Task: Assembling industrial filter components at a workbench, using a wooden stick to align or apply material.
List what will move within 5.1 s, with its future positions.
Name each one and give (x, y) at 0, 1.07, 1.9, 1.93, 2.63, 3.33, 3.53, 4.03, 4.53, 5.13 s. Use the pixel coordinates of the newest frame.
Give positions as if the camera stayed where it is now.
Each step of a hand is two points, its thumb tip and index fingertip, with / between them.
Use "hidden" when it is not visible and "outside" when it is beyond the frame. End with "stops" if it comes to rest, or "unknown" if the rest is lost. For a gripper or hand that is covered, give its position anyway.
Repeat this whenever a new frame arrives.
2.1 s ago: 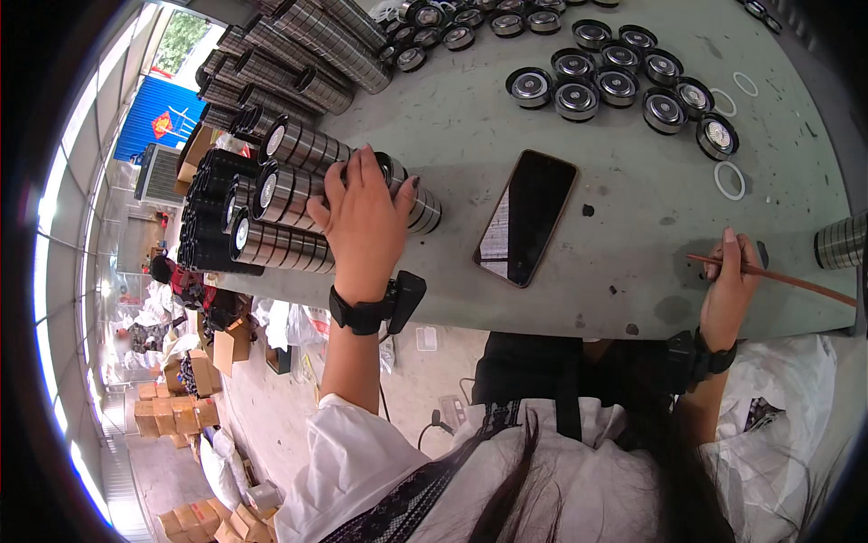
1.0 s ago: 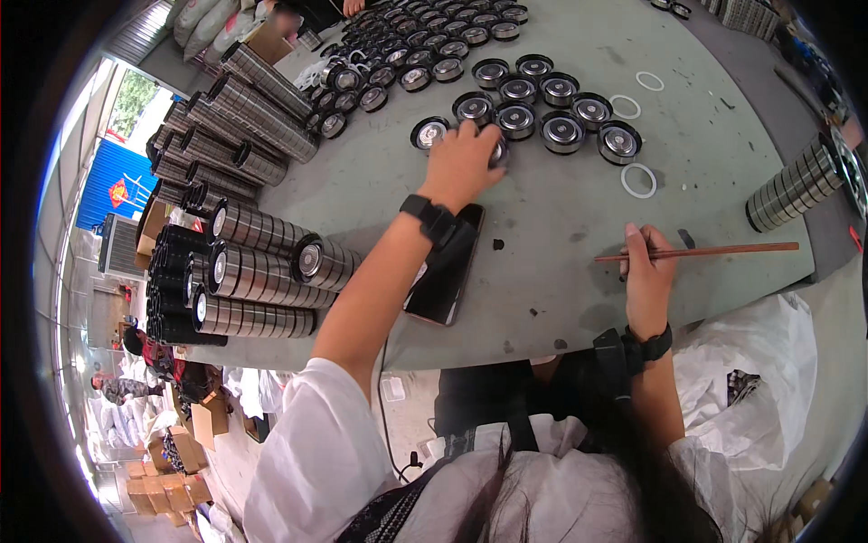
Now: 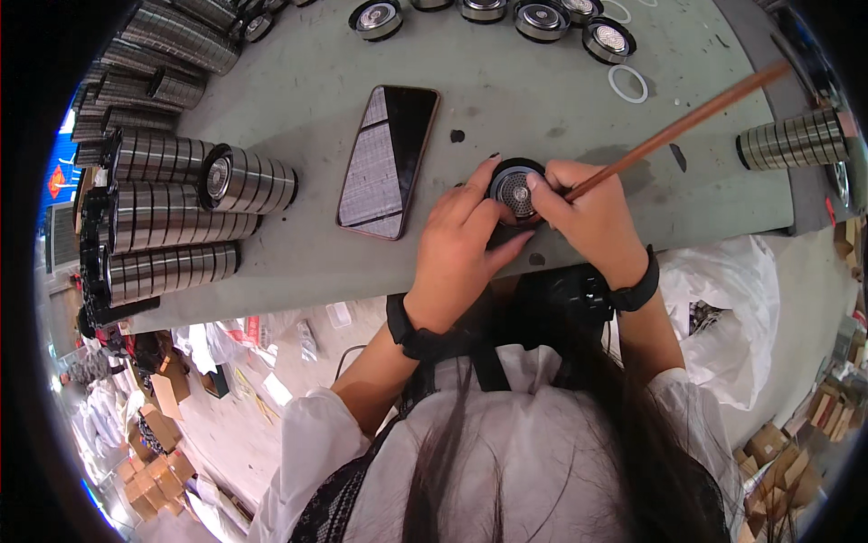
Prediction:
wooden stick: (665, 136) (627, 86) (581, 82) (591, 85) (630, 73) (674, 100) (673, 99) (641, 69) (661, 88) (644, 82)
round black and steel filter lid: (518, 190) (513, 202) (507, 204) (507, 204) (516, 196) (527, 189) stops
left hand: (514, 236)/(501, 221) (521, 231)/(492, 187) (525, 226)/(488, 151) (526, 226)/(488, 151) (527, 226)/(495, 173) (527, 228)/(504, 189) (528, 228)/(505, 187) (529, 227)/(506, 184) (529, 226)/(507, 170) (531, 225)/(502, 172)
right hand: (532, 185)/(558, 197) (474, 165)/(513, 163) (487, 183)/(504, 183) (485, 180)/(501, 181) (491, 134)/(522, 152) (545, 134)/(569, 152) (550, 150)/(573, 164) (538, 135)/(567, 152) (517, 127)/(554, 142) (503, 133)/(535, 140)

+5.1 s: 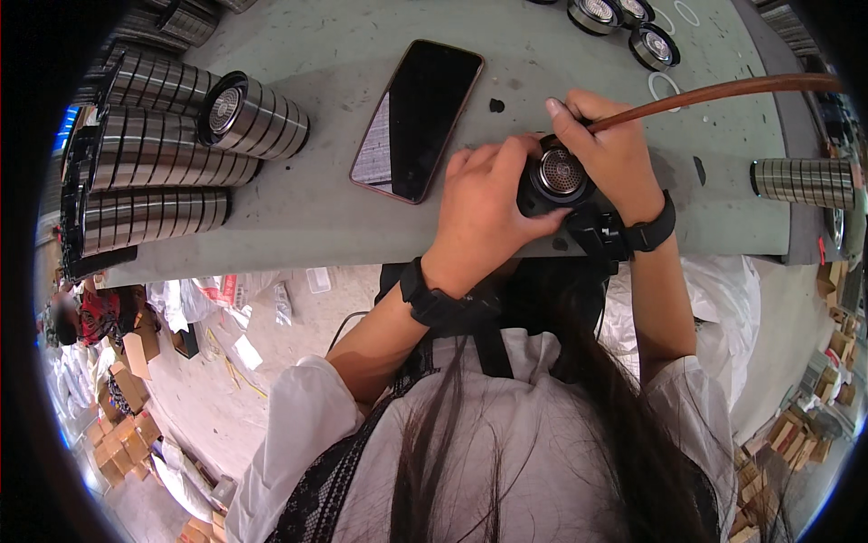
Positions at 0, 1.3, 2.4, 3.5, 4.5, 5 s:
wooden stick: (694, 96) (690, 112) (704, 107) (713, 162) (724, 170) (690, 217)
round black and steel filter lid: (559, 172) (554, 174) (561, 175) (238, 109) (209, 99) (209, 99)
left hand: (556, 210)/(538, 151) (556, 212)/(543, 150) (558, 211)/(543, 143) (282, 139)/(195, 102) (251, 125)/(204, 84) (564, 48)/outside
right hand: (548, 112)/(575, 126) (567, 162)/(586, 173) (587, 131)/(612, 153) (671, 108)/(648, 127) (668, 112)/(652, 134) (675, 129)/(654, 115)

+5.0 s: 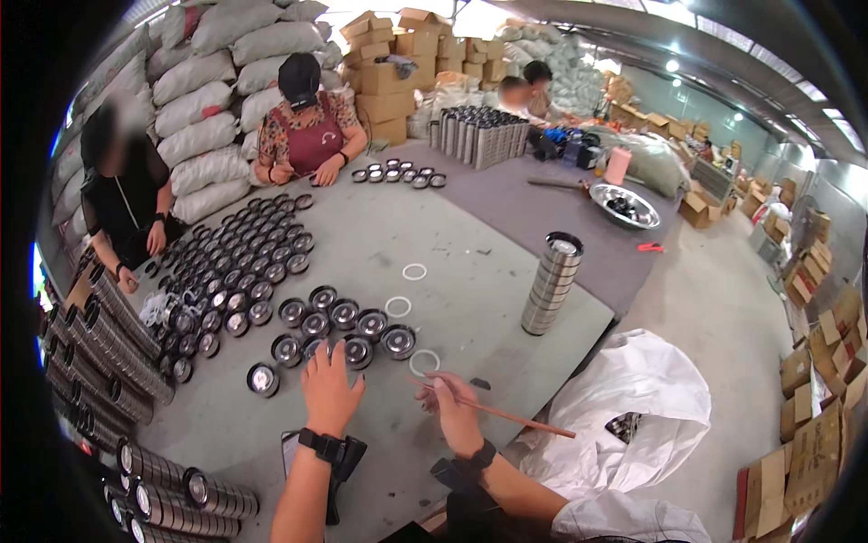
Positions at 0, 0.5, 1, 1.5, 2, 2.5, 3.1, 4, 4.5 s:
wooden stick: (494, 411) (513, 391) (514, 377) (482, 371) (488, 408) (475, 388) (463, 364) (453, 384) (459, 393)
round black and steel filter lid: (357, 352) (358, 350) (376, 366) (409, 449) (408, 450) (409, 448) (409, 449) (403, 453) (404, 454)
left hand: (359, 381)/(340, 346) (365, 371)/(350, 346) (386, 388)/(374, 366) (412, 476)/(404, 446) (413, 482)/(406, 467) (412, 478)/(407, 464) (413, 476)/(407, 466) (411, 472)/(387, 442) (412, 477)/(388, 436)
right hand: (439, 380)/(425, 382) (456, 370)/(446, 370) (459, 362)/(454, 372) (435, 393)/(458, 406) (424, 434)/(446, 443) (419, 434)/(442, 438) (411, 413)/(432, 415) (386, 429)/(412, 429) (395, 448)/(415, 442)

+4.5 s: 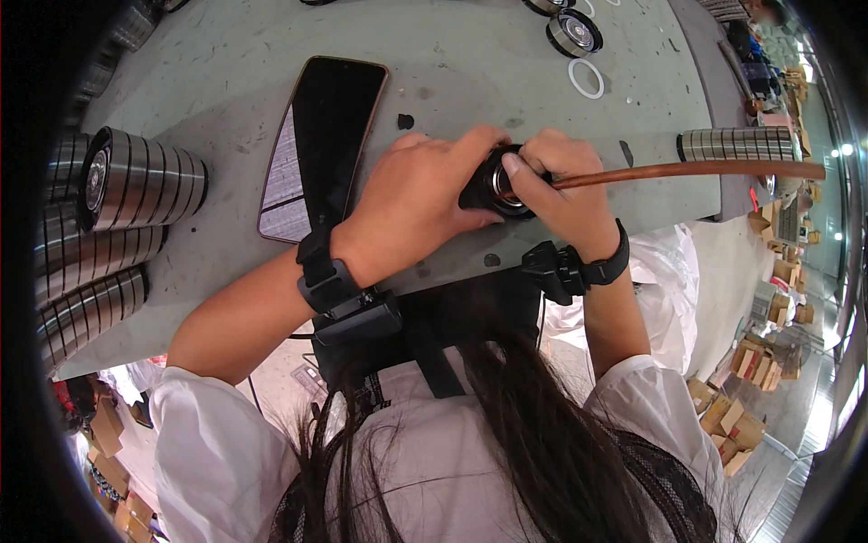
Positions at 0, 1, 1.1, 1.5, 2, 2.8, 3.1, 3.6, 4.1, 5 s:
wooden stick: (671, 170) (683, 173) (691, 191) (691, 207) (664, 199) (650, 235) (656, 240) (672, 194) (581, 225) (196, 233)
round black and steel filter lid: (506, 182) (521, 182) (521, 182) (520, 181) (510, 184) (495, 178) (487, 179) (499, 176) (523, 172) (154, 127)
left hand: (481, 219)/(498, 140) (487, 217)/(485, 182) (487, 217)/(485, 181) (485, 220)/(507, 155) (488, 216)/(501, 157) (479, 214)/(500, 148) (478, 219)/(498, 145) (482, 212)/(503, 140) (490, 206)/(502, 140) (522, 236)/(530, 181)
right hand: (503, 166)/(537, 175) (560, 123)/(580, 156) (564, 130)/(585, 163) (555, 165)/(572, 189) (531, 149)/(542, 176) (522, 179)/(544, 203) (508, 166)/(534, 190) (539, 133)/(549, 157) (522, 211)/(551, 140) (134, 205)/(103, 122)

